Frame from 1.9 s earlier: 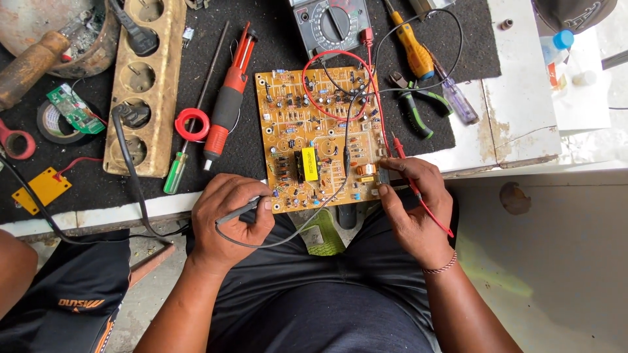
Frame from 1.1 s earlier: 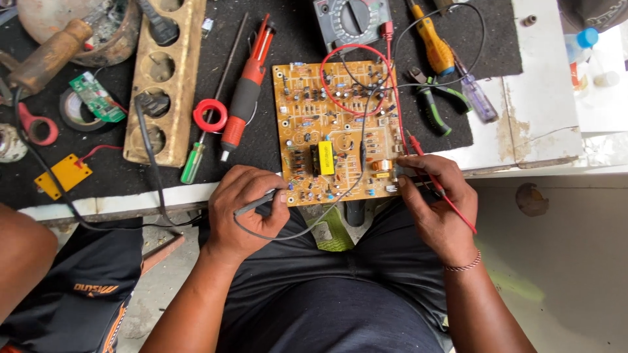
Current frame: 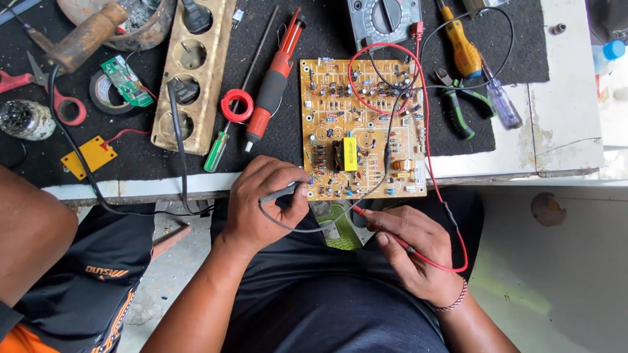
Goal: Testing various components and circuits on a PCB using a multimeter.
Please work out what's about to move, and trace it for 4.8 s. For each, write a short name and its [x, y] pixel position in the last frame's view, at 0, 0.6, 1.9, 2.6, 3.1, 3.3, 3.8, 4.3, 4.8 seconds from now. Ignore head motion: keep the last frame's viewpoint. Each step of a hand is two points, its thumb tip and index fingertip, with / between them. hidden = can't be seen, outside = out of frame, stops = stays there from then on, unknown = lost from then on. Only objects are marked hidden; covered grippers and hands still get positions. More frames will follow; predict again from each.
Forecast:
red multimeter probe: [381, 227] [377, 227] [367, 228] [361, 221] [361, 223] [392, 239] outside outside outside
grey analog multimeter: [384, 8] [384, 8] [384, 8] [384, 8] [384, 8] [384, 8] outside outside outside
right hand: [380, 235]/[364, 213] [364, 233]/[361, 217] [359, 231]/[351, 214] [358, 229]/[352, 212] [358, 230]/[351, 213] [380, 238]/[364, 225] [389, 24]/outside [390, 32]/outside [400, 29]/[388, 2]

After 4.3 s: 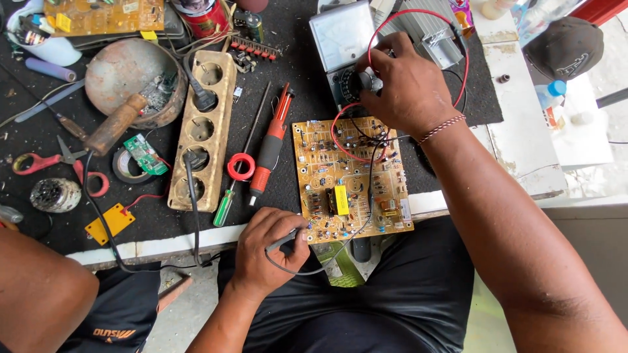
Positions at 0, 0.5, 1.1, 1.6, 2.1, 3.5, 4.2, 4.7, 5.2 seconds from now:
red multimeter probe: [372, 65] [370, 63] [372, 66] [379, 68] [374, 72] [416, 151] [402, 204] [408, 206] [440, 190]
dark grey multimeter probe: [284, 240] [284, 241] [298, 200] [317, 84] [322, 89] [313, 149] [324, 209] [337, 224] [301, 239]
left hand: [303, 230]/[304, 226] [303, 230]/[305, 225] [312, 184]/[320, 186] [332, 84]/[326, 59] [335, 88]/[327, 60] [326, 141]/[341, 110] [351, 201]/[360, 184] [359, 212]/[368, 197] [318, 219]/[323, 204]
right hand: [364, 96]/[361, 71] [371, 93]/[359, 73] [367, 95]/[362, 76] [364, 89]/[365, 67] [375, 90]/[358, 70] [458, 98]/[412, 98] [376, 205]/[381, 194] [382, 206]/[387, 194] [436, 200]/[430, 184]

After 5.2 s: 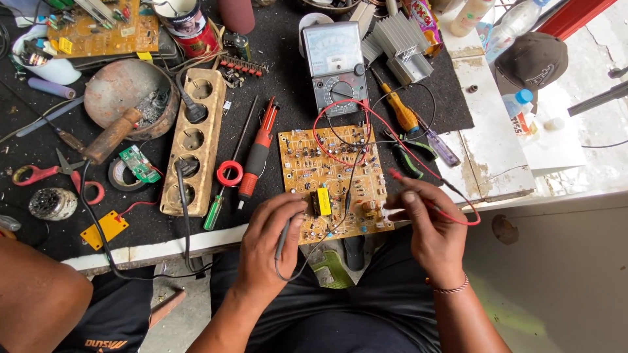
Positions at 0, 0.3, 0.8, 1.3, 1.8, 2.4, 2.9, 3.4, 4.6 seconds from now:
red multimeter probe: [412, 188] [360, 200] [393, 154] [362, 151] [371, 119] [361, 124] [400, 181] [389, 190] [405, 170]
dark grey multimeter probe: [284, 237] [286, 227] [285, 217] [283, 206] [284, 207] [271, 203] [283, 202] [311, 203] [255, 156]
left hand: [299, 218]/[304, 204] [299, 230]/[300, 211] [296, 221]/[298, 222] [296, 205]/[295, 207] [296, 205]/[299, 203] [289, 197]/[292, 194] [297, 200]/[298, 192] [320, 219]/[318, 183] [273, 158]/[288, 158]
right hand: [408, 197]/[403, 183] [353, 241]/[349, 212] [377, 179]/[384, 178] [357, 170]/[348, 156] [367, 147]/[359, 137] [350, 160]/[347, 126] [377, 215]/[386, 188] [368, 216]/[375, 195] [385, 192]/[392, 176]

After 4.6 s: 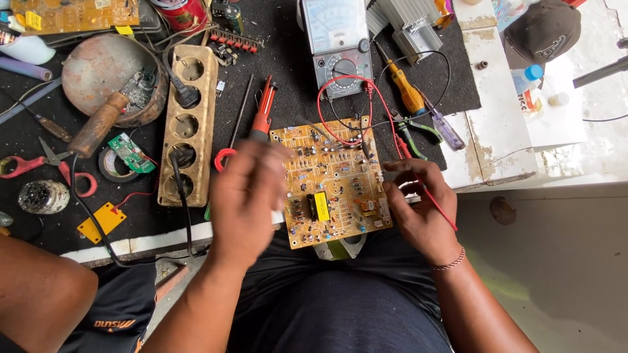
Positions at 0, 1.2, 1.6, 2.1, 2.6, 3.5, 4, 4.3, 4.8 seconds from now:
red multimeter probe: [410, 162] [408, 157] [380, 119] [376, 111] [335, 107] [352, 113] [427, 164] [389, 126] [370, 110]
dark grey multimeter probe: [257, 155] [204, 166] [225, 184] [205, 192] [226, 217] [268, 210] [261, 199] stops
left hand: [276, 158]/[291, 155] [224, 167]/[220, 159] [244, 185]/[241, 179] [209, 189]/[217, 187] [241, 219]/[250, 207] [285, 216]/[285, 200] [274, 196]/[277, 185] [274, 195]/[276, 187] [281, 198]/[281, 193]
right hand: [389, 184]/[397, 168] [386, 178]/[395, 162] [356, 152]/[366, 130] [353, 143]/[362, 121] [316, 123]/[319, 122] [339, 131]/[330, 122] [431, 164]/[418, 148] [375, 148]/[371, 129] [359, 131]/[354, 120]

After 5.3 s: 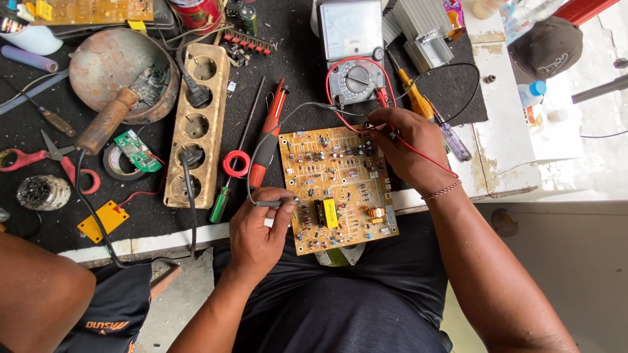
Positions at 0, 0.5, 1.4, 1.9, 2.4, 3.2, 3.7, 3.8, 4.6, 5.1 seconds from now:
red multimeter probe: [388, 113] [386, 113] [382, 112] [419, 142] [404, 181] [395, 182] stops
left hand: [293, 201]/[291, 194] [293, 202]/[291, 197] [293, 202]/[293, 198] [293, 201]/[291, 196] [299, 199]/[291, 184] [296, 188]/[290, 184] stops
right hand: [372, 133]/[369, 118] [372, 131]/[366, 116] [369, 133]/[364, 121] [409, 147]/[402, 129] [398, 186]/[393, 170] [397, 182]/[391, 176] stops

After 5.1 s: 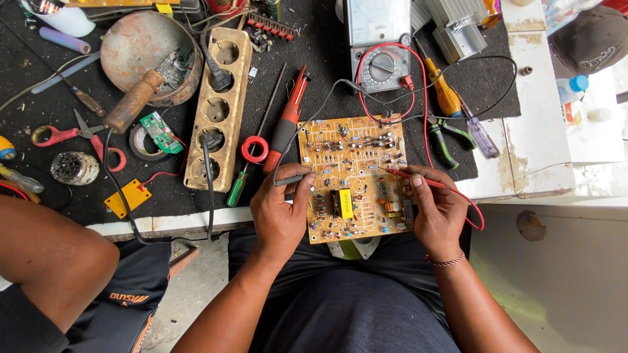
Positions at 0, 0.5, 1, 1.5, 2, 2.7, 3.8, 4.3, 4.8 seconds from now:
dark grey multimeter probe: [291, 179] [319, 162] [314, 169] stops
left hand: [313, 176]/[307, 171] [326, 167]/[323, 161] [324, 171]/[323, 162] [320, 179]/[316, 164] [321, 180]/[315, 164] [315, 211]/[311, 200] [333, 245]/[311, 190] stops
right hand: [415, 176]/[411, 170] [414, 175]/[409, 168] [415, 176]/[410, 167] [411, 175]/[406, 169] [411, 176]/[405, 171] [413, 173]/[420, 168] [390, 173]/[390, 166] [392, 172]/[394, 166] [395, 174]/[397, 169]

